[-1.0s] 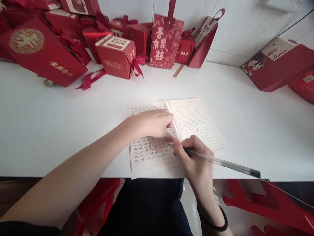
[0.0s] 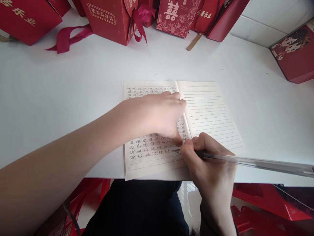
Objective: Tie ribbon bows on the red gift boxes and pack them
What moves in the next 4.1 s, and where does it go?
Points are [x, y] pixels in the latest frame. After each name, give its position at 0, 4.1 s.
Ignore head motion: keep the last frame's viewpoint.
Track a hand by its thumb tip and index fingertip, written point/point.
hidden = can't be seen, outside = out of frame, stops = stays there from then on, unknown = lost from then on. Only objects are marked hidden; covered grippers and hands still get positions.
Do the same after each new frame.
clear pen with black grip: [243, 161] [199, 122]
right hand: [189, 142]/[201, 163] [194, 126]/[191, 123]

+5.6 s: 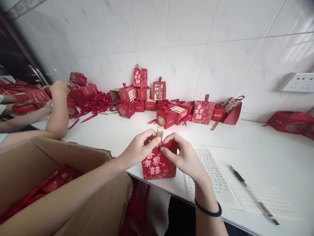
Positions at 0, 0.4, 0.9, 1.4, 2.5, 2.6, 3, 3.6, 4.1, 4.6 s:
red floral gift box with gold handle: [159, 161] [157, 163] [157, 165] [159, 166] [159, 166] [159, 164] [159, 166] [159, 166] [158, 139] [114, 151]
left hand: [160, 137]/[157, 142] [161, 139]/[158, 134] [157, 148]/[168, 137] [159, 148]/[171, 138] [158, 148]/[165, 138] [159, 148]/[165, 138] [159, 148]/[165, 138] [158, 149]/[164, 135] [143, 126]/[144, 129] [84, 146]/[88, 148]
right hand: [162, 146]/[163, 144] [162, 149]/[164, 146] [166, 148]/[165, 147] [167, 147]/[166, 145] [166, 148]/[168, 150] [166, 148]/[168, 149] [167, 148]/[168, 150] [168, 149]/[167, 148] [189, 139]/[187, 130] [161, 156]/[159, 157]

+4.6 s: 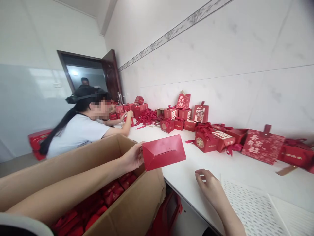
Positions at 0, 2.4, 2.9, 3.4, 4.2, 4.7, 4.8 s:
right hand: [197, 173]/[195, 175] [146, 189]/[142, 183] [189, 194]/[181, 186] outside outside [289, 233]/outside [285, 233]/outside

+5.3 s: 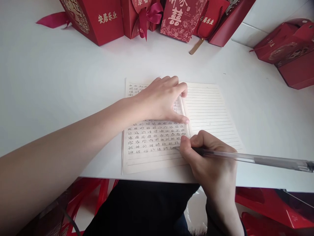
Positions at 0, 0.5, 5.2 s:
left hand: [189, 116]/[182, 101] [188, 119]/[182, 101] outside
right hand: [185, 138]/[196, 157] [194, 137]/[204, 158] unknown

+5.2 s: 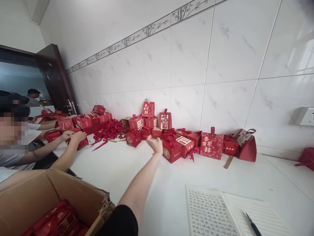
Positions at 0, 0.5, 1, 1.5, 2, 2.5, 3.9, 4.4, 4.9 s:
red gift box with satin ribbon bow: [133, 138] [134, 137] [133, 136] [180, 130] [231, 175] [229, 189] [230, 180] [231, 181] [226, 183]
left hand: [156, 139]/[151, 135] [133, 135]/[127, 133] [134, 137]/[121, 134] [182, 138]/[164, 127] [222, 197]/[206, 163] [211, 173]/[206, 167] [215, 185]/[215, 179] [218, 179]/[205, 160] [225, 189]/[209, 167]

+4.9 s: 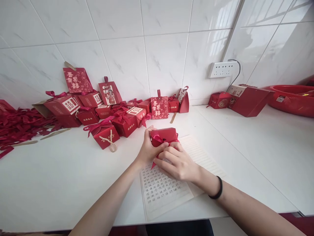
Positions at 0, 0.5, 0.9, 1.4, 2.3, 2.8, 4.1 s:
left hand: [167, 143]/[155, 130] [165, 140]/[155, 131] [161, 138]/[155, 132] [156, 143]/[157, 136] [163, 139]/[163, 138] stops
right hand: [158, 162]/[156, 162] [173, 146]/[178, 151] [171, 137]/[178, 143] [173, 131]/[177, 137] [174, 133]/[178, 142] [150, 158]/[154, 163] [174, 151]/[188, 153]

